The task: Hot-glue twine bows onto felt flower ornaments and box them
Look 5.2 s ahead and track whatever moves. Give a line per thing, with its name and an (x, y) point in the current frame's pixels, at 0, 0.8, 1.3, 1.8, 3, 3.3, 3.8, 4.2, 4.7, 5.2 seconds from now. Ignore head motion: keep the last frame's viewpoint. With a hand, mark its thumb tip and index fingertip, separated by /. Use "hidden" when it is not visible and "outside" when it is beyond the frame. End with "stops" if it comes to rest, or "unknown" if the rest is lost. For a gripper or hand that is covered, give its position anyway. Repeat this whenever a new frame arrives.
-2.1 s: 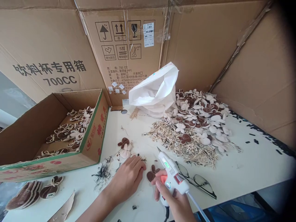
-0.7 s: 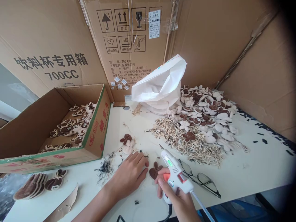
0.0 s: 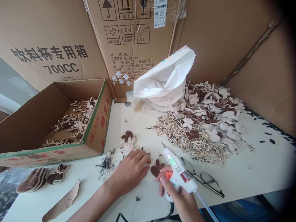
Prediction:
white hot glue gun: (178, 170) (182, 170) (182, 169) (183, 169) (183, 170) (182, 170) (185, 171) (185, 172) (182, 170) (182, 170)
cream twine bow: hidden (147, 154) (148, 154) (147, 154) (160, 177) (160, 182) (161, 179) (163, 176) (162, 178) (160, 178)
left hand: (146, 165)/(149, 166) (147, 161)/(149, 167) (146, 162)/(150, 163) (145, 159)/(148, 158) (155, 172)/(157, 175) (154, 177)/(158, 178) (155, 175)/(156, 176) (159, 179)/(159, 180) (159, 182)/(156, 184) (157, 182)/(153, 189)
right hand: (163, 175)/(162, 173) (167, 172)/(166, 172) (166, 172)/(166, 170) (167, 172)/(167, 170) (166, 175)/(167, 171) (165, 177)/(166, 173) (163, 179)/(167, 171) (165, 176)/(168, 170) (164, 177)/(165, 172) (163, 177)/(164, 173)

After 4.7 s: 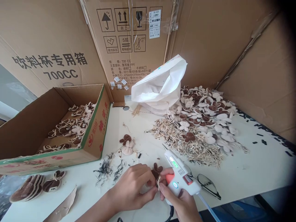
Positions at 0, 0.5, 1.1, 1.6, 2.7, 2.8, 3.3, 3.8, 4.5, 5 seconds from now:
cream twine bow: (159, 181) (158, 182) (159, 182) (158, 182) (157, 180) (157, 181) (158, 180) (157, 181) (159, 177) (161, 175)
left hand: (156, 185)/(154, 188) (154, 185)/(151, 193) (152, 184)/(150, 192) (155, 185)/(151, 189) (152, 181)/(150, 188) (152, 182)/(150, 186) (153, 182)/(148, 191) (153, 181)/(149, 192) (126, 164)/(124, 174) (121, 153)/(118, 161)

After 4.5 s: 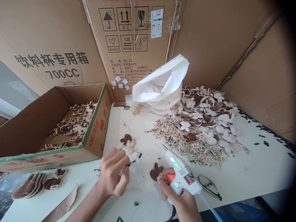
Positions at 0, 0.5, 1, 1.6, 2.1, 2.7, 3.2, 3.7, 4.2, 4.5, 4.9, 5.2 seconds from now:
white hot glue gun: (180, 173) (183, 172) (181, 172) (181, 172) (180, 174) (194, 179) (192, 178) (192, 177) (193, 177) (191, 176) (188, 172) (185, 172)
cream twine bow: (160, 177) (162, 175) (161, 176) (158, 175) (157, 180) (155, 166) (160, 168) (160, 171) (159, 172) (157, 175) (156, 173) (160, 176)
left hand: (127, 163)/(125, 173) (122, 152)/(119, 160) (153, 177)/(151, 175) (154, 179)/(151, 180) (152, 181)/(154, 181) (151, 164)/(155, 166) (153, 158)/(157, 165) (149, 159)/(156, 170) (156, 174)/(160, 168) (154, 176)/(157, 169) (156, 174)/(154, 166) (161, 179)/(159, 169)
right hand: (161, 177)/(163, 176) (163, 175)/(166, 175) (162, 177)/(164, 175) (161, 176)/(164, 173) (161, 177)/(164, 174) (174, 173)/(174, 176) (174, 172)/(173, 175) (174, 172)/(173, 176) (174, 172)/(173, 175) (174, 172)/(173, 175) (168, 172)/(170, 171) (166, 175)/(167, 172)

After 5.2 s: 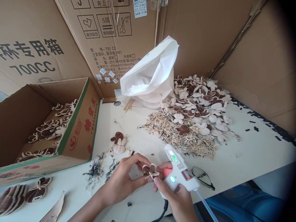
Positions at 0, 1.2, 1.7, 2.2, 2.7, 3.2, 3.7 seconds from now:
white hot glue gun: (178, 168) (178, 170) (177, 170) (178, 170) (176, 169) (176, 169) (171, 170)
brown felt ornament: (152, 173) (150, 173) (148, 177) (149, 175) (148, 175) (147, 176) (135, 158)
cream twine bow: (152, 175) (152, 175) (152, 173) (151, 175) (150, 174) (149, 173) (133, 154)
left hand: (153, 179)/(151, 168) (151, 176)/(152, 168) (151, 175)/(151, 178) (151, 176)/(150, 179) (150, 177)/(148, 179) (148, 176)/(147, 179) (134, 151)/(131, 160)
right hand: (157, 174)/(160, 169) (156, 175)/(159, 171) (156, 175)/(159, 172) (157, 173)/(160, 171) (157, 174)/(160, 169) (157, 172)/(160, 170) (161, 173)/(159, 184)

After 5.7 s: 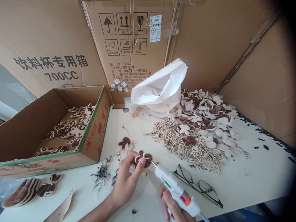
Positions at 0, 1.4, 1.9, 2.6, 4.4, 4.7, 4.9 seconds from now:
white hot glue gun: hidden (180, 187) (182, 185) (185, 182) hidden hidden (179, 180)
brown felt ornament: (144, 160) (144, 159) (143, 158) (150, 184) (154, 189) stops
cream twine bow: (143, 157) (143, 156) (140, 154) (151, 177) (159, 186) stops
left hand: (143, 157)/(142, 164) (143, 157)/(141, 165) (141, 154)/(139, 165) (153, 174)/(147, 181) (160, 180)/(153, 177) (159, 178)/(154, 177) (159, 177)/(154, 177)

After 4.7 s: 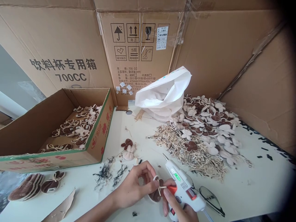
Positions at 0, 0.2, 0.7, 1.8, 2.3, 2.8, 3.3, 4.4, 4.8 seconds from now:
brown felt ornament: (155, 191) (155, 191) (150, 182) (152, 176) stops
cream twine bow: (160, 188) (160, 188) (155, 179) hidden (157, 174) stops
left hand: (162, 181)/(156, 180) (162, 179)/(156, 180) (156, 168)/(151, 172) (165, 196)/(169, 190) (168, 193)/(166, 199) (168, 192)/(160, 198) (157, 174)/(153, 184) unknown

